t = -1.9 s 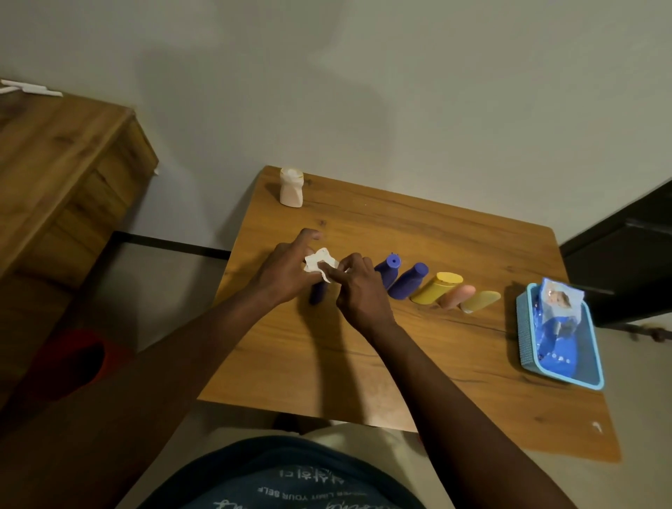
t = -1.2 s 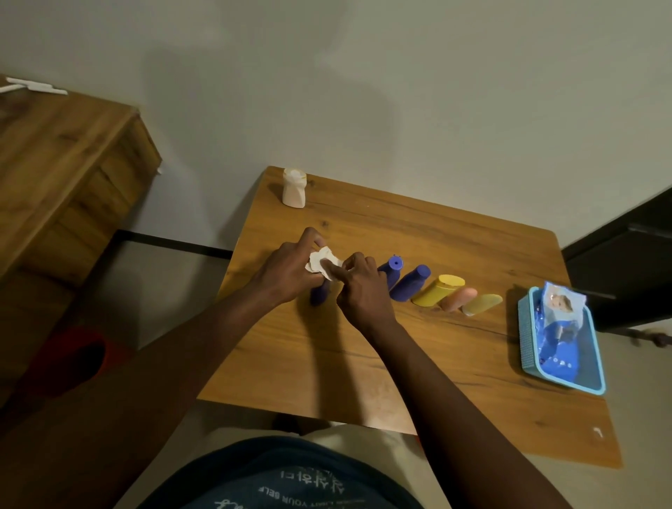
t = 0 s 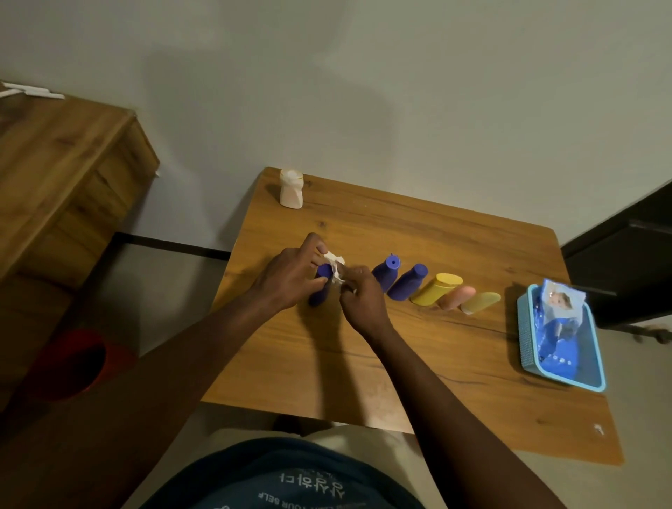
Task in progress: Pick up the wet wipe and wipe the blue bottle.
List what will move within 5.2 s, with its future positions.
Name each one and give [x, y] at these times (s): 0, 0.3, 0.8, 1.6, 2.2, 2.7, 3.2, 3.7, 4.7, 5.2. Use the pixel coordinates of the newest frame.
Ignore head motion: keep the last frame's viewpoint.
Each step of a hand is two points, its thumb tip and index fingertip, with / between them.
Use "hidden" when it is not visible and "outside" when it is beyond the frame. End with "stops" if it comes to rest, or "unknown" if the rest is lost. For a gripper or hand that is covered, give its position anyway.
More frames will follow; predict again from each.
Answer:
white wet wipe: [335, 265] [332, 280] [332, 279] [330, 264] [337, 270] [333, 268] [333, 280] [334, 287] [348, 290] [417, 235]
dark blue bottle: [320, 287] [318, 287] [320, 286] [321, 277] [320, 280] [322, 280] [321, 281] [321, 282] [328, 280] [349, 269]
left hand: [325, 281]/[325, 252] [323, 278]/[327, 250] [326, 277]/[329, 249] [326, 274]/[326, 256] [327, 275]/[325, 258] [326, 276]/[323, 256] [327, 276]/[321, 255] [331, 274]/[324, 255] [345, 267]/[327, 267] [370, 252]/[347, 256]
right hand: [348, 290]/[330, 277] [338, 308]/[332, 270] [325, 310]/[322, 282] [313, 294]/[313, 264] [308, 314]/[312, 279] [306, 307]/[314, 285] [307, 310]/[311, 295] [318, 313]/[313, 308] [349, 296]/[343, 296] [420, 242]/[415, 236]

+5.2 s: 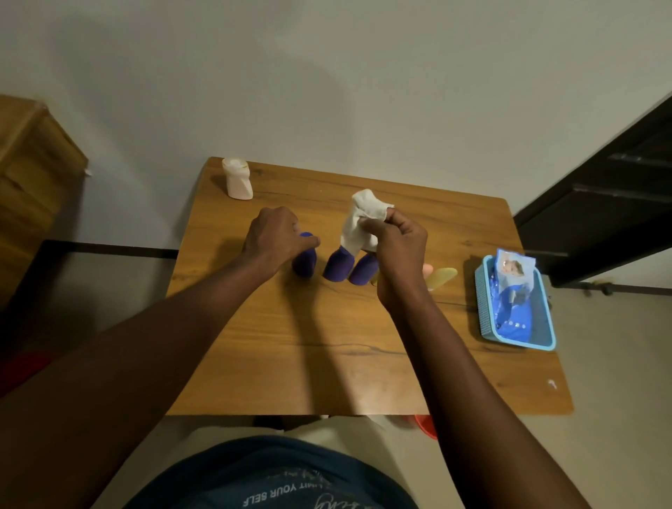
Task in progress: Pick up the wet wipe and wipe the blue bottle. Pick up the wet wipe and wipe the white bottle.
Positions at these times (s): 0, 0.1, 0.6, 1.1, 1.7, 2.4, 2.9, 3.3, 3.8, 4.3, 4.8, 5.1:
white wet wipe: [362, 219] [365, 213] [364, 211] [361, 208] [327, 189] [266, 184] [256, 177] [256, 184] [263, 271] [254, 270] [259, 267] [268, 277]
white bottle: [237, 179] [237, 179] [237, 179] [237, 179] [237, 179] [234, 174] [234, 177] [239, 213] [251, 282] [245, 287] [257, 288] [257, 287]
left hand: [321, 240]/[297, 246] [322, 239]/[296, 246] [329, 236]/[303, 244] [331, 235]/[300, 243] [256, 187]/[266, 187] [233, 170]/[225, 150] [233, 178]/[225, 165] [241, 210]/[231, 197] [264, 291]/[252, 285] [255, 294]/[240, 296] [266, 288]/[254, 286] [265, 287]/[250, 288]
right hand: [366, 226]/[360, 220] [369, 220]/[363, 213] [369, 218]/[364, 207] [366, 214]/[361, 203] [333, 190]/[329, 179] [267, 176]/[270, 174] [258, 170]/[259, 167] [262, 180]/[259, 174] [282, 305]/[258, 281] [258, 299]/[249, 276] [273, 264]/[249, 271] [277, 280]/[253, 285]

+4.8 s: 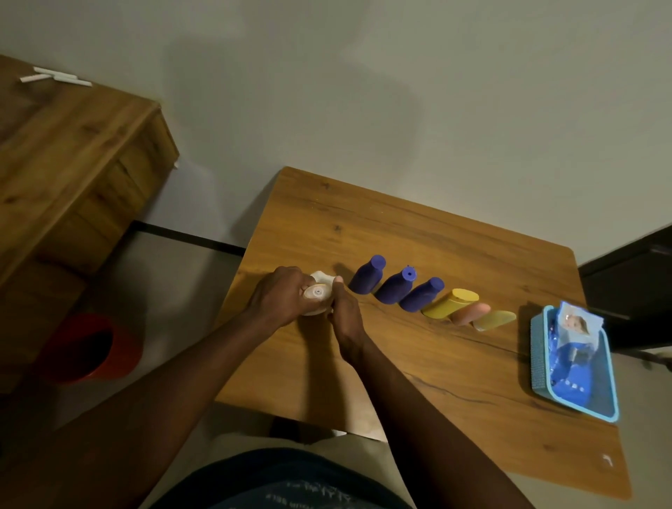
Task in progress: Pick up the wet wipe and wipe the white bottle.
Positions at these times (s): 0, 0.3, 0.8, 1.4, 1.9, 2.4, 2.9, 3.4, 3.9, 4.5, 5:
white wet wipe: [323, 278] [331, 289] [316, 316] [309, 320] [324, 307] [331, 296] [334, 291] [326, 299] [327, 303] [328, 298] [335, 291]
left hand: [330, 300]/[315, 295] [326, 298]/[312, 297] [325, 301]/[307, 301] [326, 300]/[314, 285] [331, 294]/[316, 274] [331, 296]/[316, 285] [331, 299]/[319, 283] [330, 295]/[318, 285] [330, 296]/[316, 280] [330, 295]/[318, 283] [323, 298]/[326, 280]
right hand: [337, 277]/[313, 280] [338, 293]/[316, 294] [339, 296]/[311, 299] [337, 300]/[313, 299] [333, 304]/[316, 302] [348, 288]/[325, 289] [353, 283]/[330, 282] [348, 282]/[317, 289] [344, 294]/[316, 296] [345, 287]/[317, 293] [341, 292]/[322, 290]

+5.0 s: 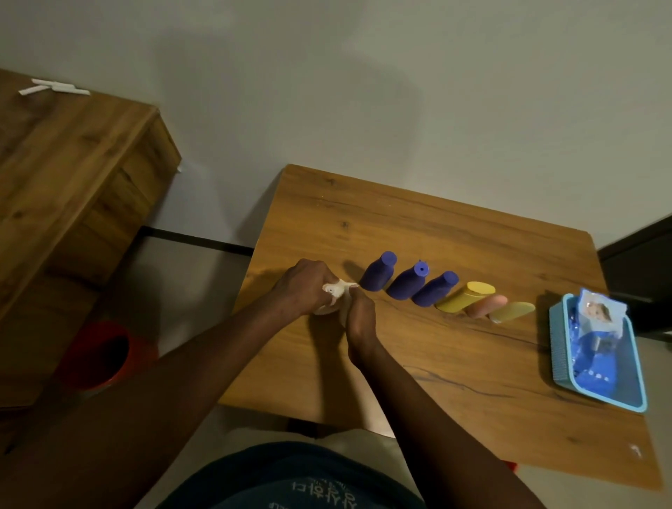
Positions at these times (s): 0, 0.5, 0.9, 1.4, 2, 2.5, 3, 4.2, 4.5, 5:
white wet wipe: [346, 290] [343, 311] [340, 303] [342, 298] [345, 283] [330, 279] [329, 286] [329, 300] [338, 314] [336, 315]
white bottle: [332, 296] [331, 300] [328, 301] [329, 303] [330, 306] [328, 306] stops
left hand: [334, 298]/[337, 279] [326, 298]/[336, 276] [328, 298]/[330, 290] [336, 294]/[332, 280] [336, 296]/[330, 277] [328, 293]/[331, 273] [332, 296]/[329, 276] [333, 304]/[322, 274] stops
right hand: [352, 291]/[332, 290] [349, 296]/[330, 302] [354, 299]/[330, 298] [350, 296]/[325, 301] [349, 289]/[328, 293] [338, 279]/[316, 288] [337, 279]/[316, 295] [340, 280]/[309, 306] [346, 291]/[316, 307] [343, 292]/[318, 308]

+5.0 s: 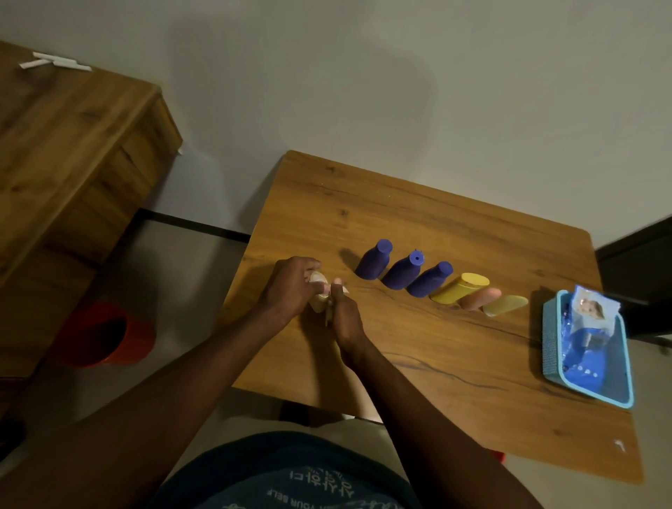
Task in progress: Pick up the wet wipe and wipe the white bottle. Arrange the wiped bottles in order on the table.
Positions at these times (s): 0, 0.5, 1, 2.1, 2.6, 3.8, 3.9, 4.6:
white wet wipe: [330, 300] [330, 300] [335, 296] [381, 218] [384, 219] [395, 313] [394, 321] [391, 338]
white bottle: [318, 293] [318, 292] [317, 288] [341, 252] stops
left hand: [327, 288]/[317, 260] [327, 288]/[316, 268] [329, 286]/[317, 261] [353, 249]/[347, 228] [354, 247]/[347, 226] [401, 314]/[401, 305] [399, 326]/[396, 313] [380, 334]/[372, 319]
right hand: [338, 278]/[312, 293] [338, 276]/[310, 294] [338, 301]/[328, 286] [391, 221]/[384, 203] [394, 220]/[390, 201] [399, 327]/[398, 320] [402, 335]/[398, 329] [405, 339]/[408, 334]

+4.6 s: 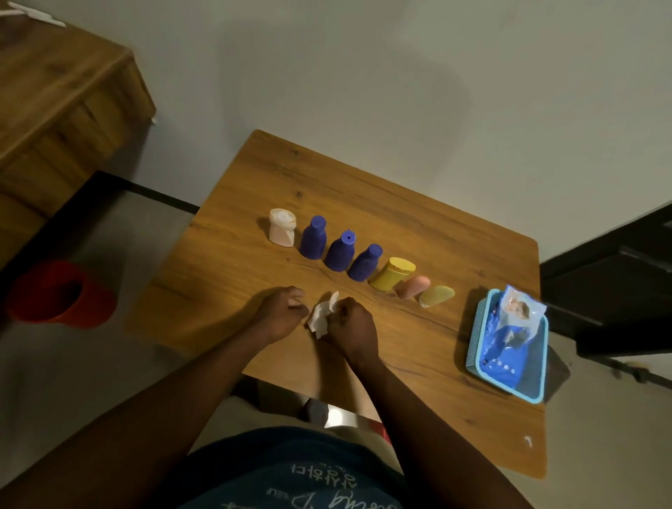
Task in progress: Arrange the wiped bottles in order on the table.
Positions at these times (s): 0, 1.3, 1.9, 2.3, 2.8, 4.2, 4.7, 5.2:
dark blue bottle: [313, 238] [313, 238] [313, 238] [313, 238] [313, 238] [313, 238] [313, 241] [319, 203]
white bottle: [281, 228] [274, 223] [270, 169] [273, 141] [273, 146] [279, 149] stops
left hand: [307, 308]/[304, 293] [269, 220]/[269, 200] [263, 174]/[268, 163] [266, 135]/[269, 137] [265, 146]/[265, 146] [284, 189]/[292, 173] [307, 239]/[307, 229] [314, 198]/[311, 183]
right hand: [332, 315]/[337, 311] [276, 219]/[279, 206] [267, 169]/[273, 164] [277, 139]/[282, 130] [280, 146]/[281, 137] [302, 191]/[299, 171] [319, 230]/[316, 220] [319, 196]/[318, 182]

